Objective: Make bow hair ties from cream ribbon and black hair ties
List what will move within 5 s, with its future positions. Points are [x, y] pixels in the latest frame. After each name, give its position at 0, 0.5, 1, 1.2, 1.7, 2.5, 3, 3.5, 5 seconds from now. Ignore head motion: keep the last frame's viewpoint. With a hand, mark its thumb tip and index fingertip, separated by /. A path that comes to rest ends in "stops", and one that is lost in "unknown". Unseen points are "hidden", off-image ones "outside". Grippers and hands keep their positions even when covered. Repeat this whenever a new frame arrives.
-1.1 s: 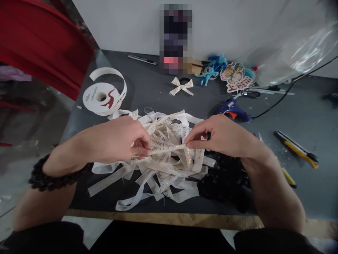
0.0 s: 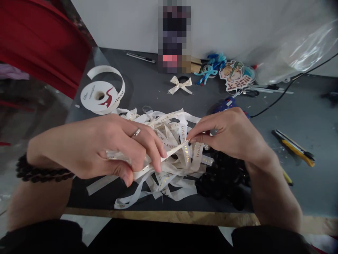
cream ribbon strip with gold lettering: [165, 157] [173, 167] [185, 135] [180, 132] [175, 128] [175, 132] [178, 131] [177, 131] [173, 135]
left hand: [137, 176]/[128, 190] [142, 206]/[131, 227] [173, 126]/[164, 130] [172, 119]/[163, 123] [172, 125]/[167, 129] [178, 137]/[171, 126] [176, 133]/[173, 136] [177, 136]/[176, 133] [177, 138]/[168, 135]
right hand: [191, 134]/[185, 140] [185, 136]/[181, 143] [204, 126]/[206, 131] [196, 120]/[197, 126] [178, 131]/[178, 131] [179, 131]/[178, 131] [182, 130]/[187, 128] [179, 131]/[186, 123] [176, 134]/[176, 133]

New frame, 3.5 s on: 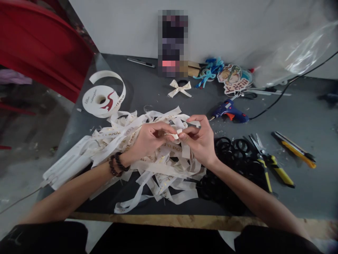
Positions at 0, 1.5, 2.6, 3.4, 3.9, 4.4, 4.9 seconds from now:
left hand: [177, 139]/[176, 136] [177, 141]/[168, 138] [174, 140]/[168, 145] [173, 143]/[173, 148] [173, 133]/[167, 133] [177, 140]/[167, 138] [171, 129]/[163, 128]
right hand: [179, 134]/[186, 126] [176, 137]/[176, 136] [179, 134]/[179, 136] [176, 135]/[178, 128] [176, 136]/[180, 127] [179, 136]/[181, 129] [176, 140]/[173, 138]

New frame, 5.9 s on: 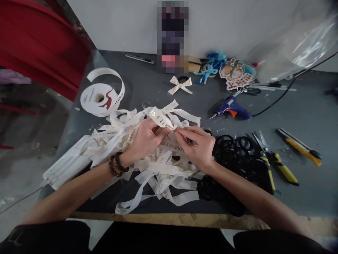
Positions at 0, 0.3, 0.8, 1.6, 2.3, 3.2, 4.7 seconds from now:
cream ribbon strip with gold lettering: [171, 127] [174, 128] [179, 132] [180, 132] [179, 132] [177, 130] [177, 133]
right hand: [178, 134]/[174, 131] [179, 133]/[176, 132] [179, 134]/[180, 135] [182, 134]/[180, 133] [179, 136]/[179, 139] [184, 132]/[186, 144] [179, 132]/[179, 135]

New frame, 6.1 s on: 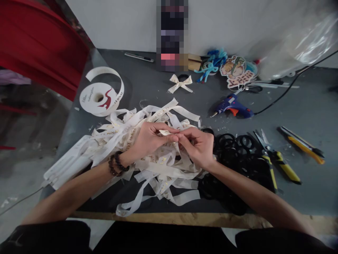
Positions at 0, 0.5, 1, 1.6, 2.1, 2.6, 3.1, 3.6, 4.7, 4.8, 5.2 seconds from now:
cream ribbon strip with gold lettering: [173, 135] [175, 132] [172, 136] [176, 137] [179, 139] [169, 124] [175, 128] [176, 128] stops
left hand: [182, 139]/[179, 132] [180, 135]/[177, 134] [182, 148]/[174, 136] [183, 147]/[172, 141] [182, 140]/[176, 141] [168, 120]/[164, 126] [176, 129]/[169, 131] [175, 128]/[172, 127] [179, 133]/[178, 130] [179, 133]/[177, 134] [177, 129]/[176, 135]
right hand: [176, 135]/[177, 139] [183, 129]/[182, 135] [172, 138]/[171, 132] [177, 126]/[176, 130] [177, 126]/[177, 130] [173, 130]/[176, 129] [176, 129]/[178, 132] [182, 127]/[183, 131] [182, 125]/[184, 129] [180, 128]/[182, 129] [181, 130]/[179, 130]

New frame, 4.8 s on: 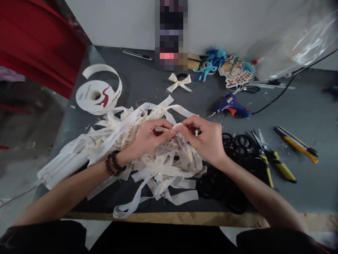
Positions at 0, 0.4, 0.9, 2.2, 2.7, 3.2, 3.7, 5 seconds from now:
left hand: [178, 132]/[176, 133] [176, 128]/[175, 134] [174, 129]/[175, 127] [177, 137]/[174, 134] [178, 136]/[175, 131] [174, 133]/[172, 131] [176, 138]/[170, 137] [175, 137]/[173, 134]
right hand: [178, 127]/[180, 129] [180, 129]/[177, 129] [180, 129]/[178, 131] [185, 131]/[172, 130] [185, 127]/[178, 128] [182, 129]/[179, 131] [182, 131]/[179, 136] [184, 131]/[176, 131]

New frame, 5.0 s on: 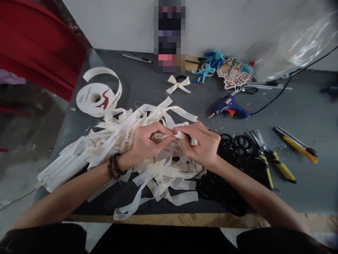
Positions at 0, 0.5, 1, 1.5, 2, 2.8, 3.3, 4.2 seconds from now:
cream ribbon strip with gold lettering: [178, 135] [178, 140] [175, 131] [177, 134] [176, 133] [175, 127] stops
left hand: [175, 139]/[172, 135] [175, 143]/[172, 143] [173, 137]/[169, 133] [174, 136]/[178, 123] [176, 139]/[172, 136] [170, 129]/[165, 128] [175, 136]/[176, 121] [174, 131]/[172, 130]
right hand: [183, 132]/[175, 132] [180, 134]/[177, 134] [176, 137]/[176, 132] [177, 135]/[176, 133] [176, 131]/[176, 131] stops

